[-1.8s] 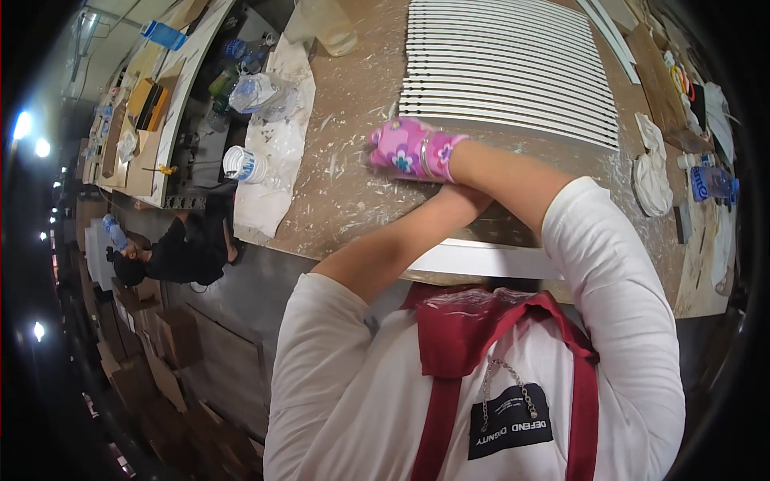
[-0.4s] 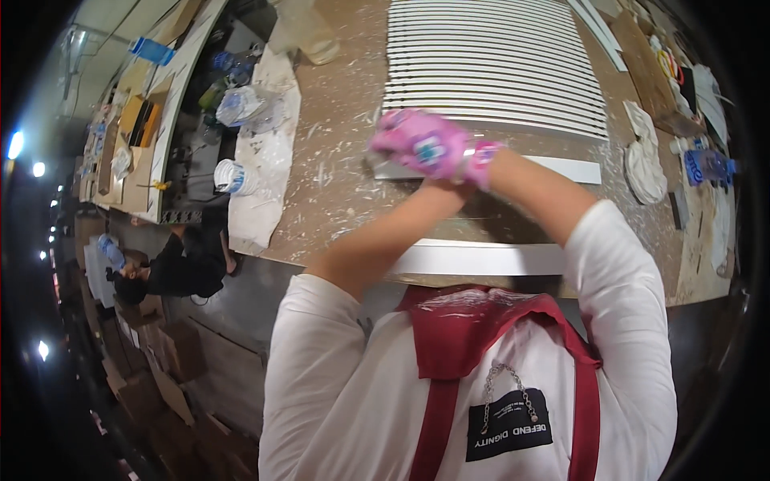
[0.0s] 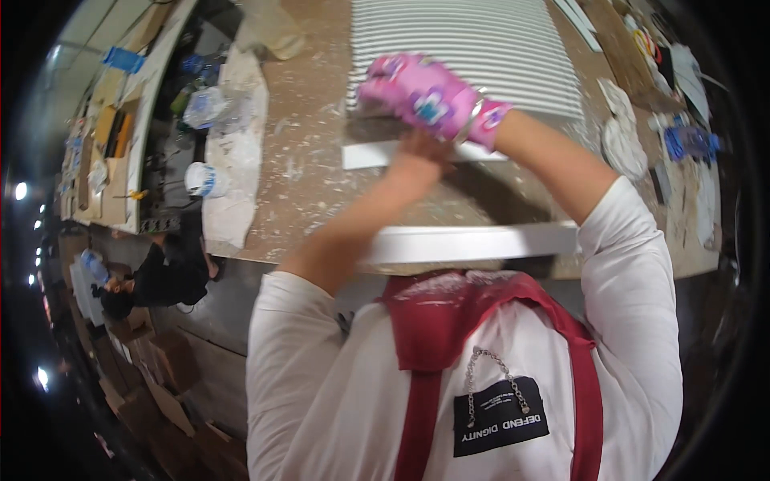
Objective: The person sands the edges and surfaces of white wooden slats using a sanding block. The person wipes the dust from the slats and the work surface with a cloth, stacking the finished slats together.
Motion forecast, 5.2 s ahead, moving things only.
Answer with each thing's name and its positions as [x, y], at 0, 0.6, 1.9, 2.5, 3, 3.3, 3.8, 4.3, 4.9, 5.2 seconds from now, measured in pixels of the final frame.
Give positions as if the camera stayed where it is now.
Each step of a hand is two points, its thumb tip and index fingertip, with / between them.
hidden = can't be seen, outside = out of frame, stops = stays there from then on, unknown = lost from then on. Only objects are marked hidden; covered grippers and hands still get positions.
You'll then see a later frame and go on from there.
sanding block: [365, 106] [653, 191] [615, 171] [591, 173] [342, 155] [402, 97] [588, 149] [406, 126] [430, 67] [615, 150]
white wooden slat: [451, 152] [483, 159] [476, 243] stops
white wooden slat: hidden hidden [475, 123] [469, 129] [468, 167] [464, 144] [477, 133] [476, 153] [476, 125] [470, 138]
left hand: [449, 162]/[452, 134] [462, 151]/[450, 148] [456, 153]/[471, 122] [461, 146]/[468, 119] [485, 174]/[488, 157] [477, 144]/[478, 128] [469, 144]/[479, 120] [479, 162]/[487, 141] [446, 138]/[452, 119] [452, 164]/[466, 128]
right hand: [387, 108]/[378, 94] [654, 190]/[658, 171] [626, 182]/[619, 165] [600, 175]/[597, 161] [355, 163]/[347, 163] [423, 97]/[401, 80] [595, 151]/[594, 139] [426, 133]/[410, 116] [440, 95]/[435, 75] [617, 170]/[620, 145]

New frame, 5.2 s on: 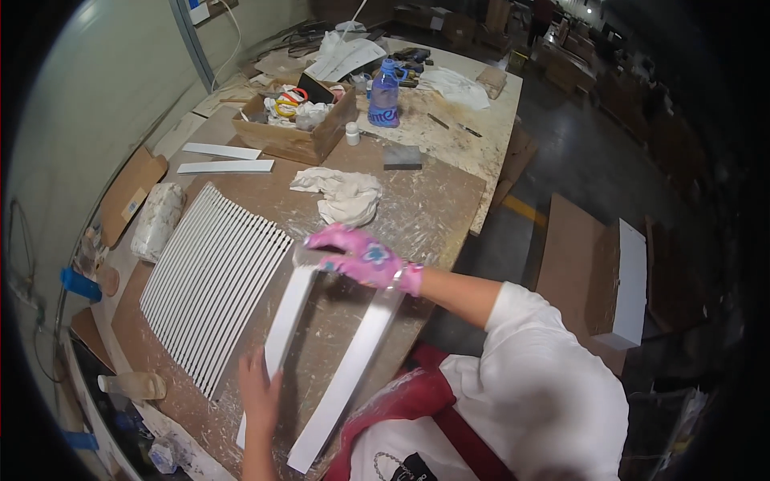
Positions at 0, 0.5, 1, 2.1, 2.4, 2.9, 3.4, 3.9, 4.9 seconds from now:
sanding block: [308, 256] [330, 297] [348, 238] [337, 239] [340, 263] [225, 420] [221, 353] [323, 236] [198, 394]
white wooden slat: [276, 345] [348, 377] [360, 382] stops
white wooden slat: hidden hidden [260, 318] [281, 336] [282, 338] [283, 348] [269, 342] [273, 334] [276, 331]
left hand: [281, 376]/[260, 352] [349, 423]/[319, 393] [270, 364]/[245, 336] [283, 356]/[268, 338] [286, 352]/[273, 335] [278, 345]/[274, 333] [259, 347]/[258, 336] [275, 355]/[261, 337] [270, 366]/[267, 349]
right hand: [323, 265]/[309, 244] [342, 303]/[326, 283] [359, 235]/[346, 228] [344, 240]/[336, 232] [344, 260]/[326, 255] [232, 418]/[232, 413] [223, 347]/[208, 343] [326, 231]/[317, 223] [218, 399]/[214, 398]

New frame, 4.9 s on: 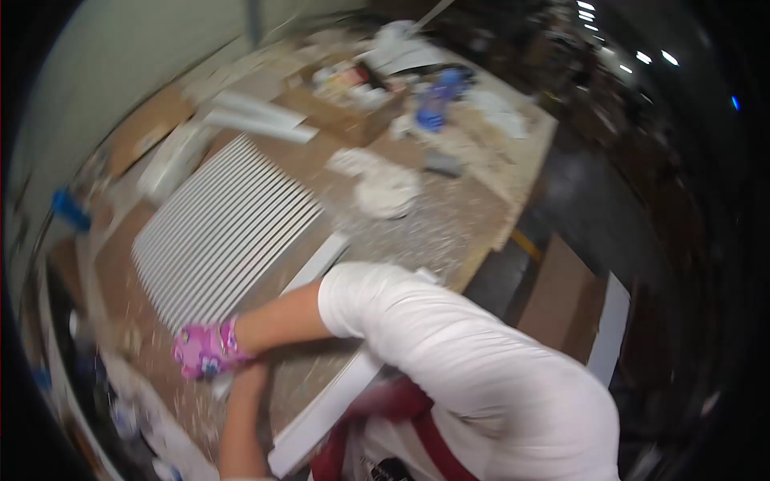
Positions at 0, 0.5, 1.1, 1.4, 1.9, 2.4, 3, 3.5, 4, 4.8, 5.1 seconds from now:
sanding block: [180, 357] [357, 231] [363, 247] [361, 242] [373, 228] [362, 240] [211, 389] [217, 298] [347, 227] [207, 391] [211, 384]
white wooden slat: [279, 307] [278, 302] [327, 361] [331, 367] stops
white wooden slat: hidden hidden hidden [249, 280] [273, 293] [282, 310] [288, 308] [269, 307] [276, 305] [280, 319] [287, 313]
left hand: [266, 342]/[266, 323] [267, 339]/[254, 317] [311, 384]/[306, 361] [261, 317]/[242, 282] [272, 312]/[259, 292] [286, 325]/[273, 303] [294, 319]/[284, 299] [258, 316]/[251, 298] [280, 319]/[268, 297] [302, 312]/[287, 295] [298, 305]/[295, 295]
right hand: [202, 367]/[197, 365] [364, 237]/[354, 220] [368, 248]/[359, 233] [369, 247]/[359, 232] [386, 229]/[373, 217] [371, 240]/[361, 225] [225, 383]/[218, 386] [225, 307]/[219, 293] [354, 224]/[345, 213] [216, 394]/[211, 388] [217, 380]/[214, 381]

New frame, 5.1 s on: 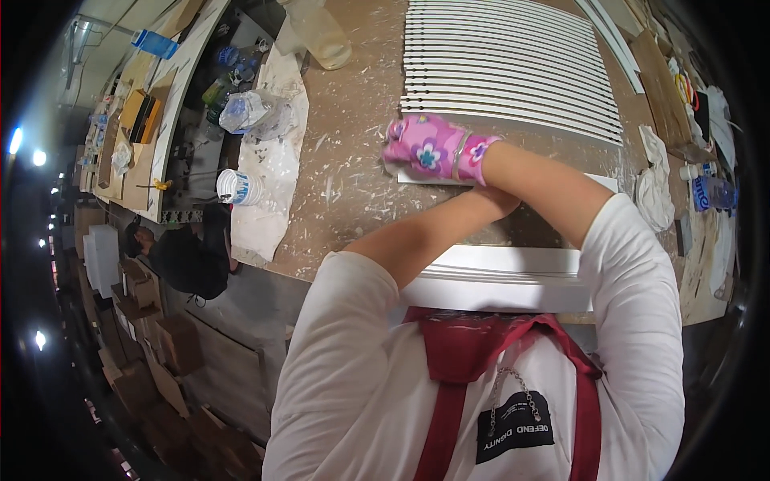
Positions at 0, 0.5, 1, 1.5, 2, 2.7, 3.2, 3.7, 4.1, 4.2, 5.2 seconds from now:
sanding block: [391, 160] [403, 133] [663, 209] [653, 214] [642, 197] [622, 182] [391, 154] [653, 170] [621, 172] [619, 200] [602, 115]
white wooden slat: [508, 178] [504, 175] [508, 142] [494, 255] stops
white wooden slat: hidden hidden hidden hidden [509, 136] [508, 145] [512, 176] [514, 143] [512, 147] [510, 147] [512, 162]
left hand: [532, 185]/[534, 175] [528, 184]/[529, 171] [513, 157]/[515, 133] [500, 249]/[502, 232] [479, 178]/[498, 144] [507, 162]/[519, 139] [510, 167]/[524, 160] [505, 157]/[511, 131] [497, 159]/[506, 134] [496, 160]/[506, 136] [501, 165]/[502, 145]
right hand: [403, 162]/[396, 159] [416, 135]/[406, 134] [667, 191]/[670, 174] [661, 219]/[664, 200] [651, 200]/[649, 186] [627, 186]/[623, 168] [406, 163]/[406, 153] [652, 162]/[651, 147] [624, 180]/[625, 166] [627, 199]/[626, 183] [612, 132]/[608, 107]

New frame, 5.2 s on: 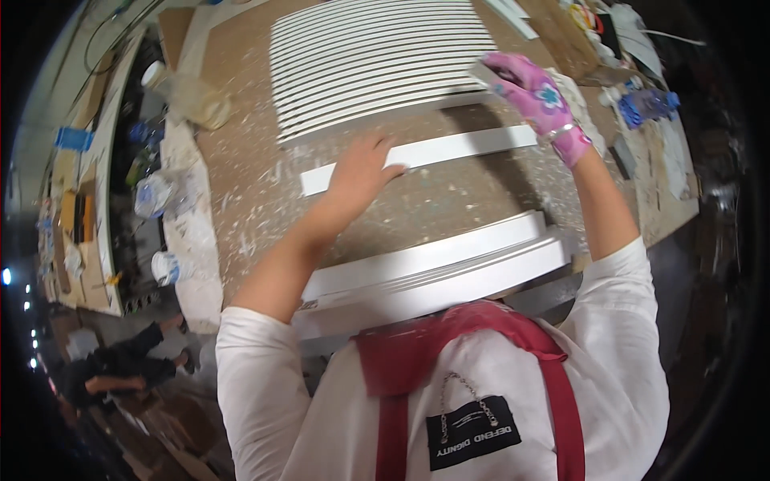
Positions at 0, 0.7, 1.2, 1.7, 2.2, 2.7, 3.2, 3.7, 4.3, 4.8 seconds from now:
sanding block: [487, 77] [470, 118] [288, 148] [554, 132] [526, 108] [380, 142] [335, 112] [540, 135] [290, 162] [472, 126]
white wooden slat: [417, 154] [416, 152] [419, 158] [429, 259] stops
white wooden slat: hidden hidden hidden hidden [414, 123] [427, 169] [408, 145] [422, 136] [418, 140] [425, 188]
left hand: [398, 165]/[394, 144] [402, 173]/[399, 150] [409, 178]/[398, 155] [411, 192]/[404, 150] [393, 147]/[396, 115] [417, 180]/[418, 156] [401, 151]/[400, 141] [395, 157]/[394, 130] [399, 152]/[397, 132] [408, 213]/[416, 183]
right hand: [503, 91]/[493, 66] [483, 130]/[467, 107] [305, 140]/[313, 132] [562, 132]/[558, 116] [532, 111]/[530, 100] [403, 149]/[392, 141] [364, 109]/[354, 94] [548, 141]/[544, 126] [290, 168]/[292, 158] [483, 136]/[469, 113]

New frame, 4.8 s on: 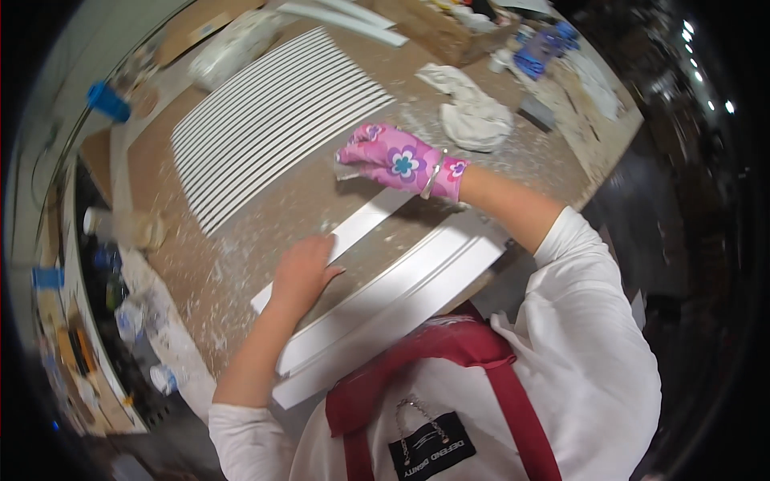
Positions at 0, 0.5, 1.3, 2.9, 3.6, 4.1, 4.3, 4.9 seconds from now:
sanding block: [349, 170] [436, 140] [400, 138] [384, 117] [427, 151] [409, 123] [420, 146] [225, 280]
white wooden slat: [343, 238] [360, 282] [381, 297] stops
white wooden slat: hidden hidden [286, 165] [328, 229] [326, 227] [307, 201] [309, 202] [322, 207]
left hand: [335, 268]/[329, 239] [334, 311]/[329, 282] [270, 208]/[254, 174] [325, 252]/[312, 227] [316, 254]/[305, 228] [299, 222]/[288, 201] [302, 222]/[291, 200] [323, 219]/[321, 207]
right hand: [364, 174]/[341, 160] [453, 149]/[440, 127] [415, 156]/[408, 131] [391, 117]/[380, 101] [434, 151]/[426, 140] [417, 123]/[412, 109] [424, 145]/[416, 137] [235, 289]/[235, 282]

